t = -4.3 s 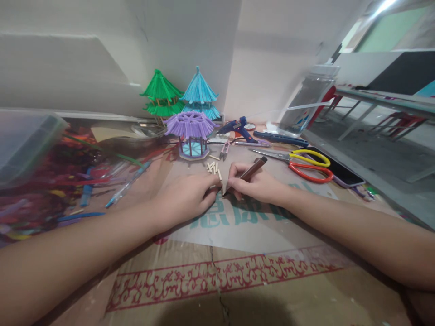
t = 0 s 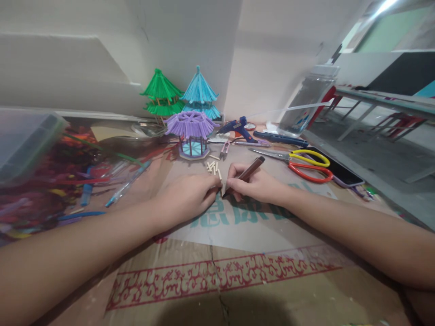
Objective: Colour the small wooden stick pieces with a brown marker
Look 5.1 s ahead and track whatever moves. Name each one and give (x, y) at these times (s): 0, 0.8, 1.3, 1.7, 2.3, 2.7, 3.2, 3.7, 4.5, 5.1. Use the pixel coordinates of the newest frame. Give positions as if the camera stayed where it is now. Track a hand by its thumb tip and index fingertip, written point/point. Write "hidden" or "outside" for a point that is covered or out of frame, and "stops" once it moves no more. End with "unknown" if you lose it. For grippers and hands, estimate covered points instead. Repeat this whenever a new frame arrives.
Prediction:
left hand: (212, 192)/(213, 194) (212, 191)/(213, 193) (212, 190)/(213, 193) (213, 191)/(213, 192) (212, 190)/(213, 192) (213, 191)/(212, 192) (213, 191)/(212, 193) (213, 191)/(213, 193) (220, 199)/(215, 188) (217, 197)/(214, 189)
right hand: (224, 186)/(232, 186) (224, 176)/(230, 179) (224, 178)/(231, 180) (224, 175)/(231, 178) (223, 180)/(231, 180) (223, 184)/(231, 184) (223, 186)/(231, 186) (224, 185)/(232, 185) (224, 180)/(231, 183) (223, 179)/(230, 181)

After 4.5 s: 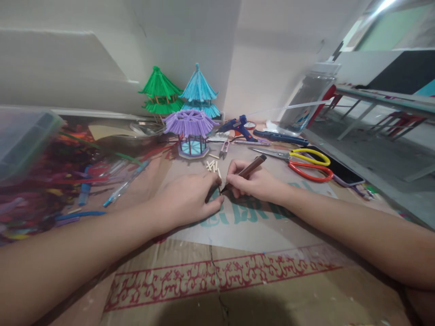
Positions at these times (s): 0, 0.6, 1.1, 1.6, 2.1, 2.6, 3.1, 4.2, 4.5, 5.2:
left hand: (220, 198)/(215, 188) (217, 196)/(214, 188) (213, 193)/(213, 191) (211, 188)/(217, 190) (210, 188)/(217, 191) (210, 187)/(216, 190) (210, 187)/(215, 191) (211, 193)/(209, 193) (214, 199)/(208, 195) (216, 197)/(206, 192)

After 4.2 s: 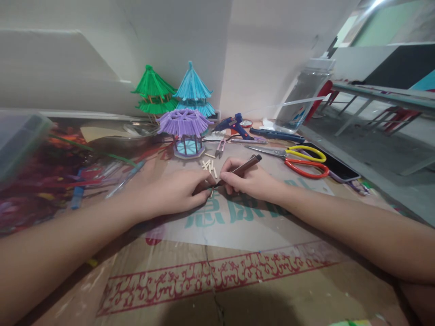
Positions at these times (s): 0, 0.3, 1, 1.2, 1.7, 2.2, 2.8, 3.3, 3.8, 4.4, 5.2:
left hand: (207, 193)/(205, 192) (210, 199)/(204, 194) (212, 197)/(202, 192) (212, 197)/(203, 192) (211, 186)/(209, 190) (210, 183)/(209, 185) (213, 182)/(208, 186) (210, 181)/(211, 183) stops

